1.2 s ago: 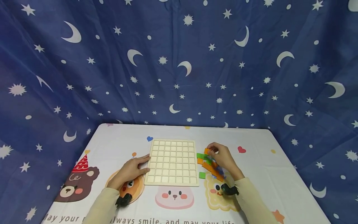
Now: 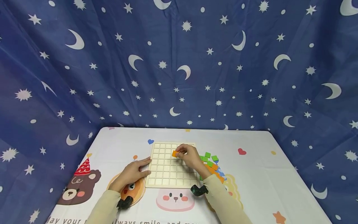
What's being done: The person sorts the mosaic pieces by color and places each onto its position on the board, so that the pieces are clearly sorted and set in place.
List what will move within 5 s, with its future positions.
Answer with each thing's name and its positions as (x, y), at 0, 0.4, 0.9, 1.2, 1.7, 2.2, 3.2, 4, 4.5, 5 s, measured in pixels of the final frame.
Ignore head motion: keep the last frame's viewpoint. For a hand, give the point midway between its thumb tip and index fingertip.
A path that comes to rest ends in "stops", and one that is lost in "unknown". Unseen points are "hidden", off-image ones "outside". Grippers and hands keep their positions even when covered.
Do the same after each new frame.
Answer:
orange square mosaic tile: (175, 154) (166, 154) (158, 156) stops
right hand: (175, 153) (167, 154) (159, 155) (158, 153) (156, 153) (156, 154) (163, 149) (181, 150) (195, 152) (210, 152)

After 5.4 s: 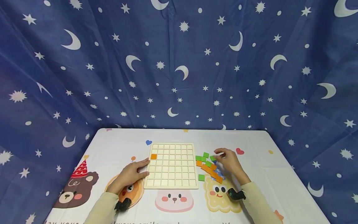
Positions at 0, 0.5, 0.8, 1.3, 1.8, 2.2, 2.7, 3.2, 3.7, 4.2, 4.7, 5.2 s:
orange square mosaic tile: (214, 167) (214, 167) (214, 167) (213, 167) (214, 165) (212, 162) (204, 158) (196, 155) (188, 155) (179, 155) (171, 156) (165, 157)
right hand: (214, 154) (215, 156) (214, 161) (213, 167) (215, 164) (212, 161) (204, 158) (196, 155) (187, 154) (179, 154) (172, 154) (165, 155)

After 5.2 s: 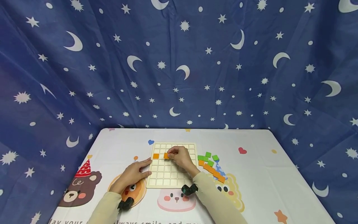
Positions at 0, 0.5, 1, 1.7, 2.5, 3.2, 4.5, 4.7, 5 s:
right hand: (167, 155) (163, 153) (162, 154) (162, 153) (167, 148) (182, 151) (205, 164) (208, 165) (210, 168)

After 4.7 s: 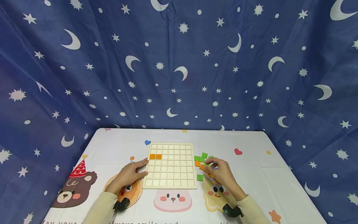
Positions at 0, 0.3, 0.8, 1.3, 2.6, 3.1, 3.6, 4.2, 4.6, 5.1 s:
orange square mosaic tile: (213, 175) (213, 175) (213, 174) (213, 174) (206, 165) (198, 163) (189, 162) (182, 162) (178, 162) (172, 158)
right hand: (205, 166) (206, 168) (208, 171) (209, 172) (206, 164) (199, 162) (189, 163) (181, 162) (178, 161) (172, 157)

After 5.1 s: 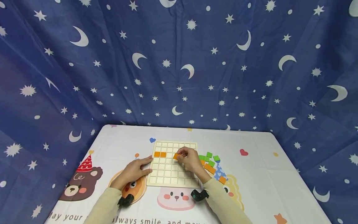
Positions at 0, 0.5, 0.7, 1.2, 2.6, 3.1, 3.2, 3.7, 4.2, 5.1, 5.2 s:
right hand: (176, 156) (173, 152) (171, 152) (170, 152) (169, 152) (174, 152) (175, 152) (184, 155) (195, 158) (213, 168) (215, 169)

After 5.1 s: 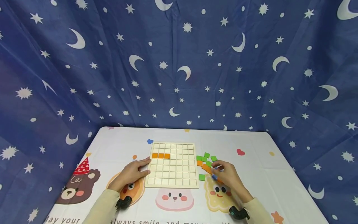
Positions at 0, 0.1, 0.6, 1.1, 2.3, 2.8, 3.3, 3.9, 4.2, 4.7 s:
orange square mosaic tile: (219, 181) (219, 181) (219, 181) (222, 176) (212, 166) (204, 160) (192, 155) (182, 154) (179, 154) (174, 154)
right hand: (211, 168) (213, 169) (218, 176) (219, 179) (211, 166) (202, 159) (192, 155) (183, 154) (179, 153) (174, 153)

